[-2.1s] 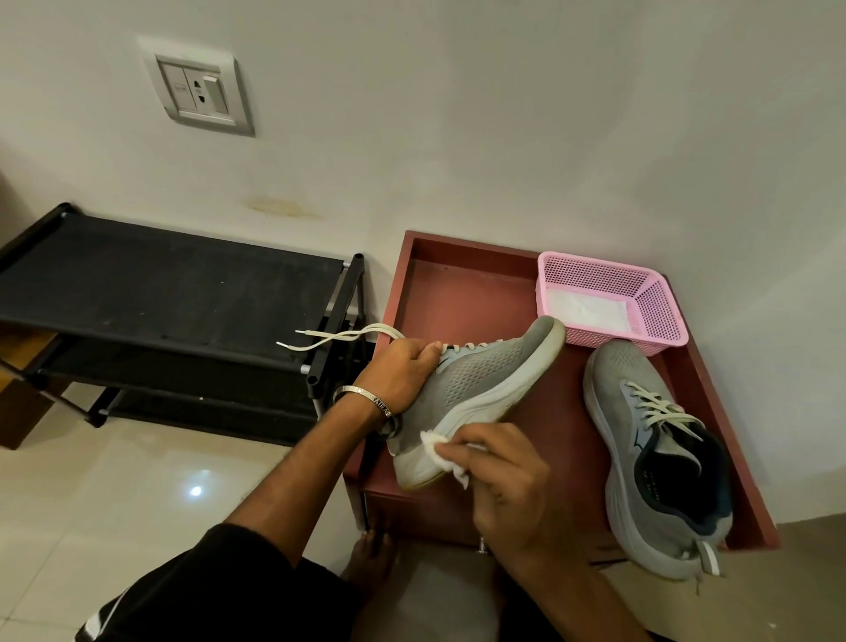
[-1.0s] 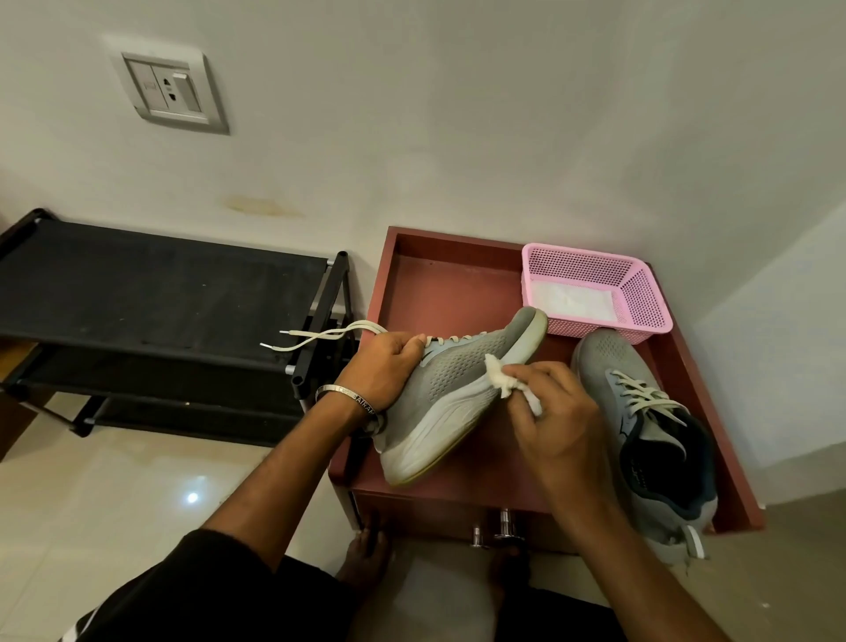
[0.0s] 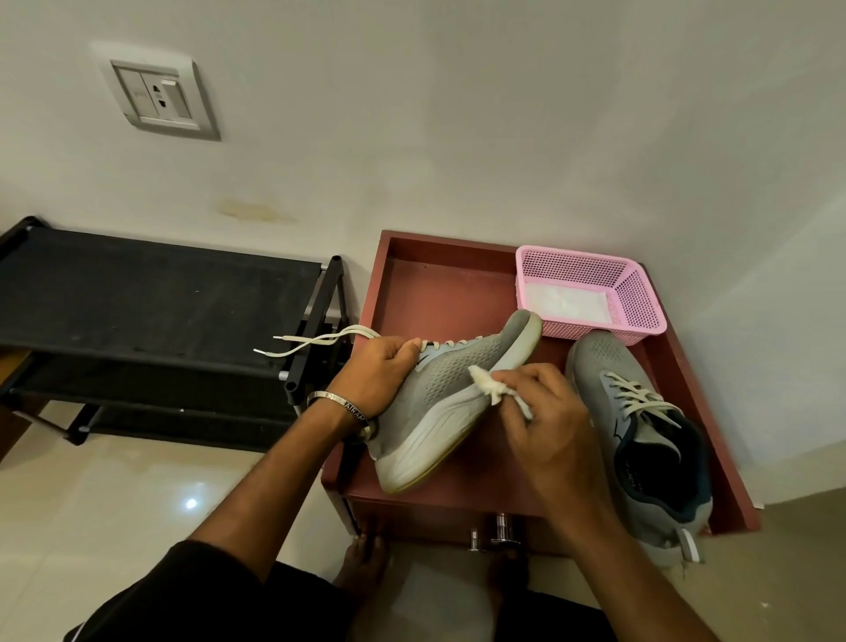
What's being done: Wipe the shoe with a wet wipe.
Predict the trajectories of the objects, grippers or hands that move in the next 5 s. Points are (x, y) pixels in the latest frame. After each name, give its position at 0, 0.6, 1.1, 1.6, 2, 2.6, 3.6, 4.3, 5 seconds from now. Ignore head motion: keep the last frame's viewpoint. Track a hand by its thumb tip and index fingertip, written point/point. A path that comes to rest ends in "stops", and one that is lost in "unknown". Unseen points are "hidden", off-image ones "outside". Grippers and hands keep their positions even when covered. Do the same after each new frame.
crumpled white wet wipe: (492, 387) (488, 376) (447, 385) (403, 432) (407, 433) (413, 401) (366, 421) (377, 469) (374, 408)
left hand: (423, 336)/(410, 370) (435, 336)/(431, 375) (431, 327)/(425, 368) (418, 316)/(437, 376) (416, 318)/(435, 368) (416, 338)/(446, 371) (423, 335)/(445, 383) (411, 323)/(417, 377) (415, 321)/(439, 367)
right hand: (508, 394)/(497, 374) (502, 385)/(489, 365) (453, 397)/(437, 380) (420, 415)/(406, 412) (432, 409)/(417, 414) (436, 400)/(417, 381) (371, 413)/(367, 412) (378, 457)/(375, 450) (382, 394)/(374, 390)

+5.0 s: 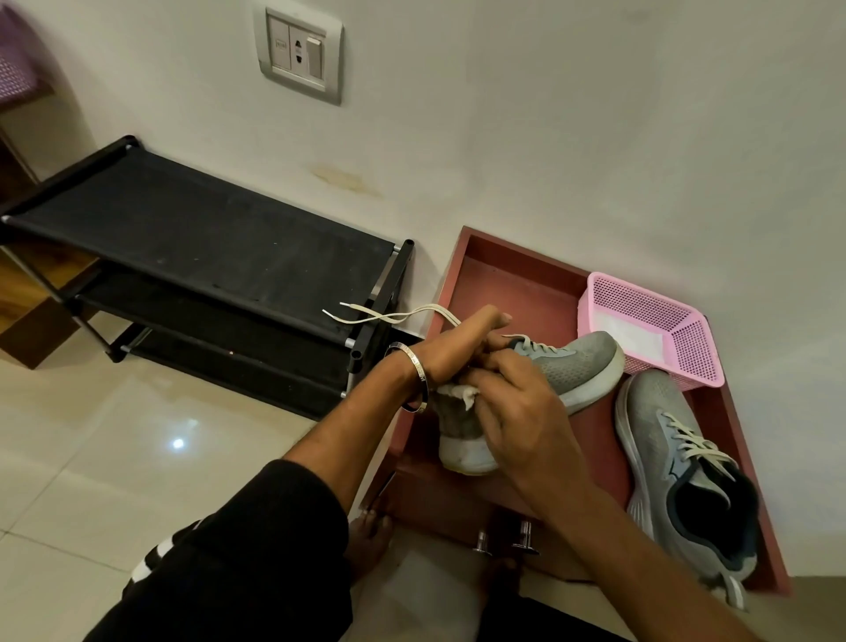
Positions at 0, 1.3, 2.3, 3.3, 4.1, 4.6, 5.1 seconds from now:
grey sneaker with white laces: (522, 387) (528, 388) (514, 401) (520, 415) (517, 413) (510, 405) (510, 404)
crumpled white wet wipe: (460, 394) (454, 413) (537, 380) (502, 395) (536, 380) (511, 403) (544, 401)
left hand: (517, 322)/(520, 370) (509, 327)/(516, 366) (508, 321)/(511, 370) (530, 333)/(519, 379) (522, 364)/(506, 391) (512, 378)/(526, 366) (511, 373)/(521, 362)
right hand: (474, 382)/(460, 377) (483, 410)/(472, 390) (542, 390)/(535, 367) (543, 384)/(519, 376) (570, 393)/(552, 369) (531, 417)/(517, 388) (564, 415)/(561, 388)

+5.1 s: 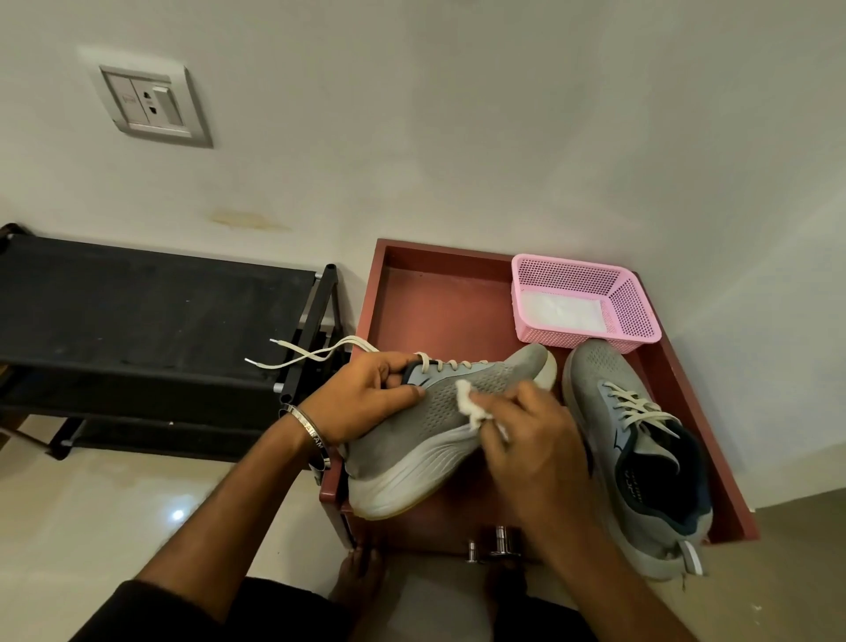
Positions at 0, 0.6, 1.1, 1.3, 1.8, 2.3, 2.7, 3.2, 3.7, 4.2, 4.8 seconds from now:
grey sneaker with white laces: (436, 417) (436, 415) (434, 410) (434, 410) (434, 401) (436, 401) (442, 406) (450, 412) (458, 415) (453, 425) (452, 429)
crumpled white wet wipe: (472, 405) (487, 395) (460, 420) (442, 442) (438, 447) (498, 391) (536, 364) (544, 358) (545, 361) (552, 372) (501, 392)
left hand: (429, 385)/(441, 370) (423, 382)/(439, 362) (418, 379)/(436, 358) (416, 380)/(435, 358) (414, 376)/(433, 358) (418, 378)/(435, 359) (433, 385)/(448, 363) (440, 384)/(441, 385) (478, 363)/(422, 369) (466, 402)/(465, 347) (453, 401)/(469, 367)
right hand: (494, 414)/(486, 388) (486, 416)/(477, 384) (475, 429)/(462, 396) (461, 448)/(442, 420) (460, 443)/(441, 415) (507, 395)/(496, 374) (546, 367)/(536, 349) (554, 364)/(548, 344) (552, 366)/(545, 345) (558, 374)/(555, 355) (529, 393)/(516, 374)

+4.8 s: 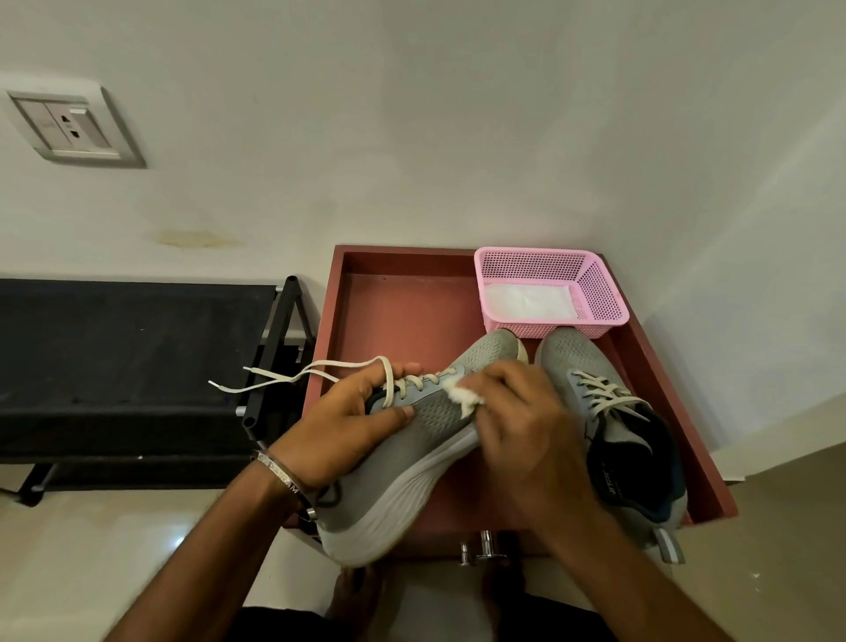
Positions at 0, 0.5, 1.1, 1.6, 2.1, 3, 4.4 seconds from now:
grey sneaker with white laces: (412, 439) (428, 451) (419, 445) (420, 446) (419, 440) (415, 446) (425, 448)
crumpled white wet wipe: (461, 394) (515, 369) (462, 409) (492, 397) (483, 393) (479, 387) (482, 386)
left hand: (411, 411)/(426, 373) (424, 428)/(440, 379) (413, 421)/(425, 367) (416, 427)/(430, 372) (413, 421)/(425, 371) (427, 436)/(441, 378) (419, 437)/(431, 425)
right hand: (489, 393)/(475, 374) (526, 377)/(517, 355) (475, 422)/(461, 401) (524, 397)/(503, 374) (488, 401)/(484, 369) (498, 392)/(490, 378) (491, 391)/(479, 373)

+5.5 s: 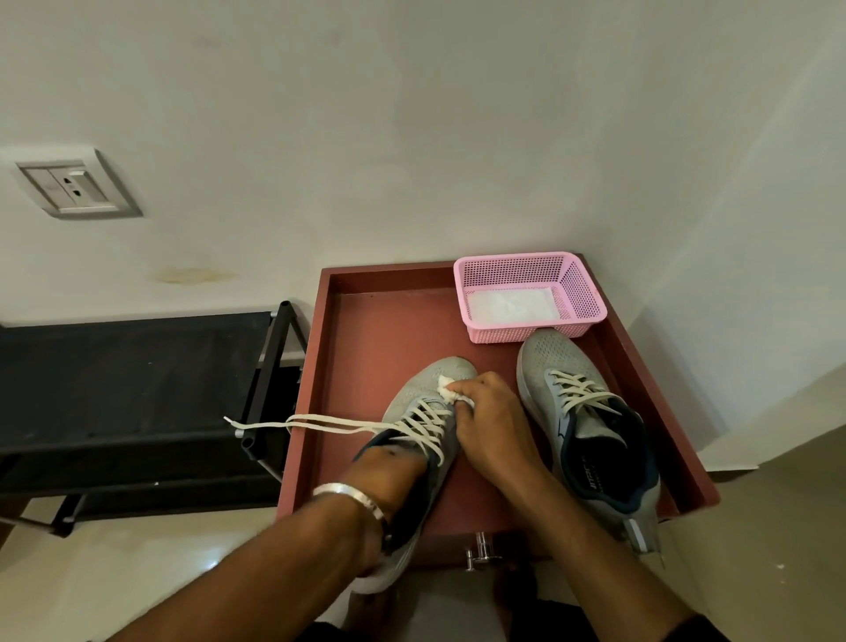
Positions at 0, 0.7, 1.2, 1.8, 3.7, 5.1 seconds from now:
grey sneaker with white laces: (416, 450) (412, 452) (407, 449) (392, 439) (397, 443) (398, 453)
crumpled white wet wipe: (449, 390) (447, 396) (442, 394) (450, 359) (438, 368) (413, 380)
left hand: (417, 446)/(426, 441) (421, 458)/(434, 445) (404, 415)/(443, 417) (412, 414)/(436, 403) (428, 455)/(436, 432) (473, 480)/(477, 464)
right hand: (458, 397)/(446, 381) (459, 401)/(442, 385) (452, 399)/(438, 385) (470, 365)/(453, 345) (451, 383)/(424, 366) (448, 377)/(425, 366)

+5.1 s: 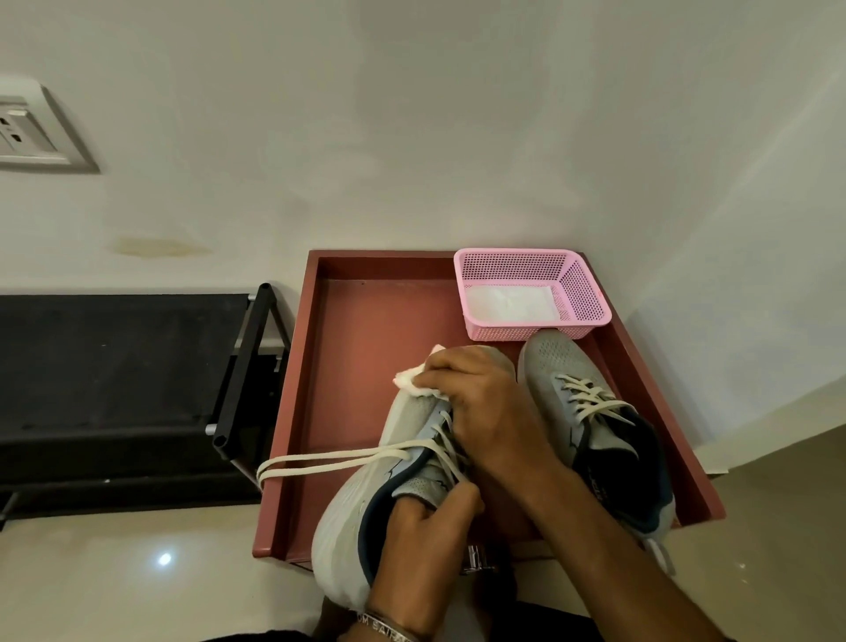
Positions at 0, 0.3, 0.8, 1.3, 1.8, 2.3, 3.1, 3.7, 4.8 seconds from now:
grey sneaker with white laces: (403, 463) (405, 467) (405, 467) (408, 449) (421, 444) (428, 450) (420, 459) (421, 452) (440, 454)
crumpled white wet wipe: (416, 380) (446, 359) (424, 378) (496, 336) (450, 381) (451, 381) stops
left hand: (488, 496)/(493, 479) (498, 496)/(487, 461) (495, 496)/(477, 437) (478, 479)/(458, 439) (456, 437)/(479, 420) (418, 419)/(448, 420) (408, 358)/(424, 373) (539, 564)/(527, 551) (437, 422)/(464, 437)
right hand: (456, 378)/(430, 365) (476, 372)/(449, 355) (474, 383)/(444, 359) (528, 354)/(505, 325) (484, 397)/(453, 376) (486, 396)/(451, 376) (482, 399)/(451, 379) (479, 394)/(452, 382) (488, 395)/(454, 381)

